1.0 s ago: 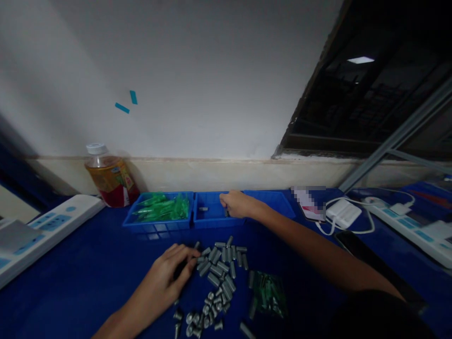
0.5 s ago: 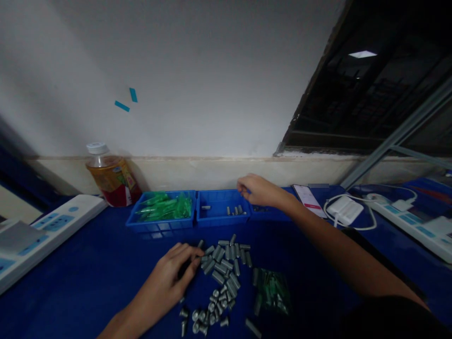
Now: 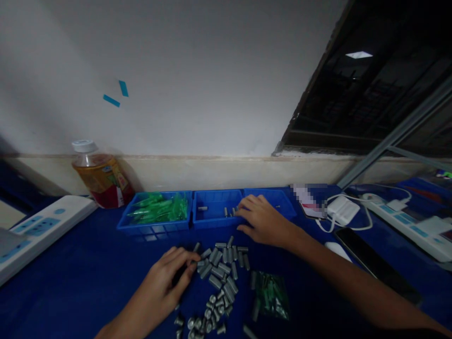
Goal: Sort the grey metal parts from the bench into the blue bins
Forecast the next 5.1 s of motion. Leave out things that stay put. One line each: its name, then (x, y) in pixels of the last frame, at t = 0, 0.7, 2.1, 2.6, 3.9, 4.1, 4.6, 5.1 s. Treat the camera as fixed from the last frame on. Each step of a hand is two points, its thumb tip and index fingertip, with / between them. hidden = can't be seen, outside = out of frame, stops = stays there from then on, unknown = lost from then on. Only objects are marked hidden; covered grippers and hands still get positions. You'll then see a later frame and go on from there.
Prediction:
grey metal cylinder: (203, 208) (201, 224) hidden hidden hidden hidden hidden hidden
left hand: (196, 267)/(201, 264) (195, 267)/(202, 265) (196, 269)/(201, 267) (196, 269)/(201, 268) (196, 269)/(199, 266) (203, 283)/(205, 259) (198, 282)/(198, 284) (190, 265)/(193, 258)
right hand: (242, 220)/(240, 216) (237, 224)/(228, 213) (222, 231)/(223, 220) (211, 225)/(217, 213) (202, 281)/(195, 269) (208, 277)/(204, 269) (207, 287)/(202, 275) (218, 207)/(224, 206)

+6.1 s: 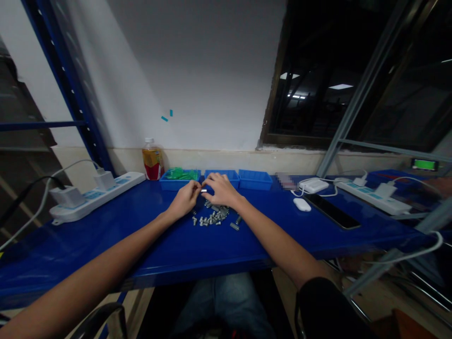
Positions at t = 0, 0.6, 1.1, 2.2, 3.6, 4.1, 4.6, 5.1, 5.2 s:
left hand: (201, 189)/(201, 189) (205, 196)/(206, 197) (206, 203)/(205, 202) (200, 189)/(202, 185) (198, 187)/(197, 190) (200, 187)/(203, 190) (196, 187)/(195, 196) stops
right hand: (204, 194)/(205, 187) (229, 176)/(228, 175) (223, 178)/(226, 180) (203, 186)/(203, 190) (201, 195)/(202, 189) (203, 189)/(206, 193) (199, 193)/(202, 193) stops

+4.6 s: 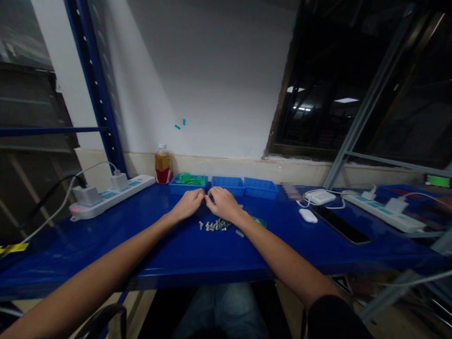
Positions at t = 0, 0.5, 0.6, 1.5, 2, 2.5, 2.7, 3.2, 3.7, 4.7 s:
left hand: (204, 192)/(202, 201) (204, 192)/(202, 200) (204, 192)/(202, 201) (207, 193)/(206, 200) (207, 194)/(207, 199) (205, 191)/(203, 198) (206, 188)/(204, 198) (215, 213)/(213, 212) (211, 207)/(211, 208) (212, 193)/(213, 197)
right hand: (207, 198)/(209, 199) (207, 198)/(209, 198) (207, 197)/(209, 197) (211, 191)/(211, 197) (210, 193)/(212, 197) (207, 197)/(207, 193) (208, 194)/(206, 192) (242, 183)/(243, 183) (228, 188)/(229, 188) (213, 195)/(214, 196)

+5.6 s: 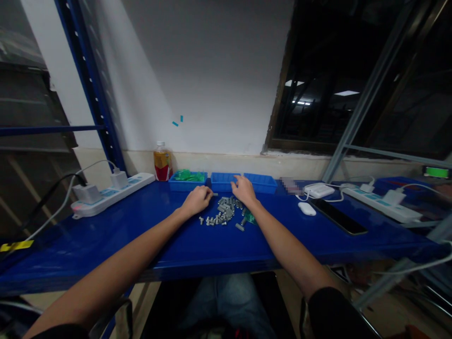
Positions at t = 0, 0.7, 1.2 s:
grey metal cylinder: (215, 194) (215, 187) (221, 182)
left hand: (212, 195)/(212, 197) (215, 191)/(217, 187) (215, 192)/(218, 188)
right hand: (232, 183)/(232, 178) (217, 189)/(216, 193) (222, 184)/(222, 185)

